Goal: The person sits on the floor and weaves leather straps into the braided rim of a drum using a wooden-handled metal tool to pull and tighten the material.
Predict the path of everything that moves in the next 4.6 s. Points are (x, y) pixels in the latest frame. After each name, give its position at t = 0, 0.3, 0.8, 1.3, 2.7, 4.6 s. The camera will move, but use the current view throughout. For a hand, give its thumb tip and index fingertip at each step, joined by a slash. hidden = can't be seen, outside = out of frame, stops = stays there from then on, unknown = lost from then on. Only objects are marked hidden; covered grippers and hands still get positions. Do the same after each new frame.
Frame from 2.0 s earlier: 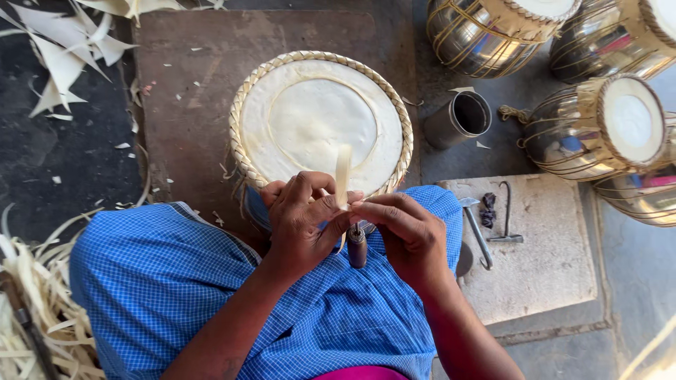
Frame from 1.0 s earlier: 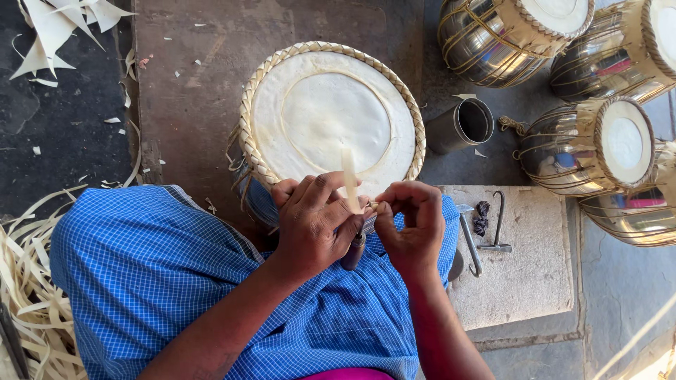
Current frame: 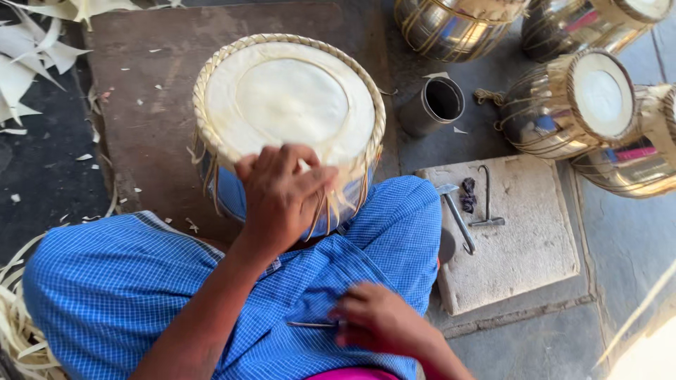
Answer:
wooden-handled metal awl: (336, 326) (359, 329) (359, 329) (359, 329) hidden (449, 127)
drum with white skin and braided rim: (289, 111) (294, 119) (295, 121) (294, 124) (259, 137) (266, 133)
pale leather strap: (333, 192) (338, 185) (340, 238) (363, 214) hidden (318, 249)
left hand: (333, 184)/(336, 175) (334, 194)/(343, 185) (335, 202)/(331, 188) (327, 216)/(339, 210) (285, 227)/(277, 220) (285, 207)/(278, 190)
right hand: (344, 334)/(341, 313) (337, 202)/(356, 199) (350, 222)/(347, 218) (381, 220)/(388, 220) (283, 258)/(294, 253) (442, 104)/(459, 81)

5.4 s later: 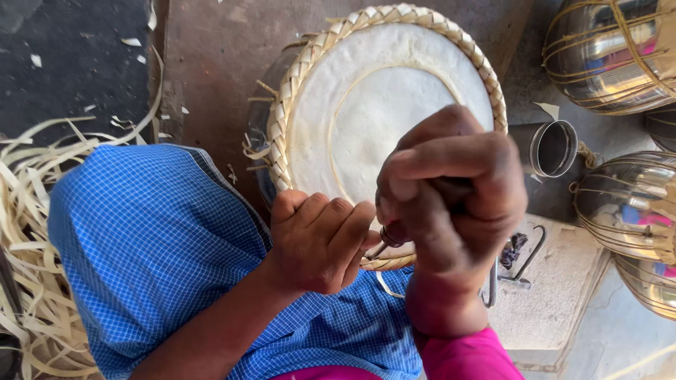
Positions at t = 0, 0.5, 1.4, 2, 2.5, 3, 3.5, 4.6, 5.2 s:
wooden-handled metal awl: (397, 232) (429, 202) (418, 190) (418, 190) (418, 190) (418, 190) (418, 190) (418, 190) (427, 190)
drum with white skin and braided rim: (380, 132) (393, 124) (390, 122) stops
pale leather strap: (386, 287) (386, 287) (373, 281) (365, 277) (362, 284) hidden hidden hidden (363, 283)
pale leather strap: hidden (339, 272) (337, 231) (339, 229) (341, 229) (341, 236) (345, 236) (346, 232) hidden
left hand: (378, 233)/(370, 206) (379, 212)/(379, 189) (350, 249)/(338, 242) (346, 233)/(331, 223) (348, 232)/(332, 224) (354, 238)/(337, 232) (358, 250)/(344, 237) (357, 245)/(347, 229) (375, 219)/(372, 208)
right hand: (422, 144)/(426, 146) (445, 183)/(473, 135) (345, 250)/(346, 247) (368, 244)/(374, 242) (364, 245)/(370, 241) (360, 246)/(367, 239) (368, 241)/(378, 243) (365, 236)/(371, 236) (417, 185)/(494, 146)

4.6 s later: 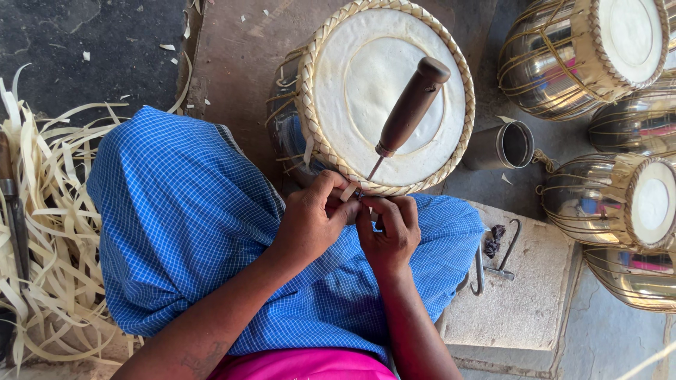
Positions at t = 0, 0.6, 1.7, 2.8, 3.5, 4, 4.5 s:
wooden-handled metal awl: (409, 112) (417, 113) (430, 140) (435, 145) (482, 123) (490, 132) (492, 99)
left hand: (358, 204)/(350, 187) (376, 161)/(373, 153) (381, 145)/(364, 146) (381, 171)/(367, 164) (392, 168)/(377, 165) (392, 170)/(374, 170) (389, 164)/(371, 164)
right hand: (364, 203)/(370, 199) (408, 122)/(462, 95) (423, 128)/(431, 98) (433, 131)/(437, 101) (542, 132)/(528, 104) (569, 157)/(541, 100) (540, 131)/(512, 96)

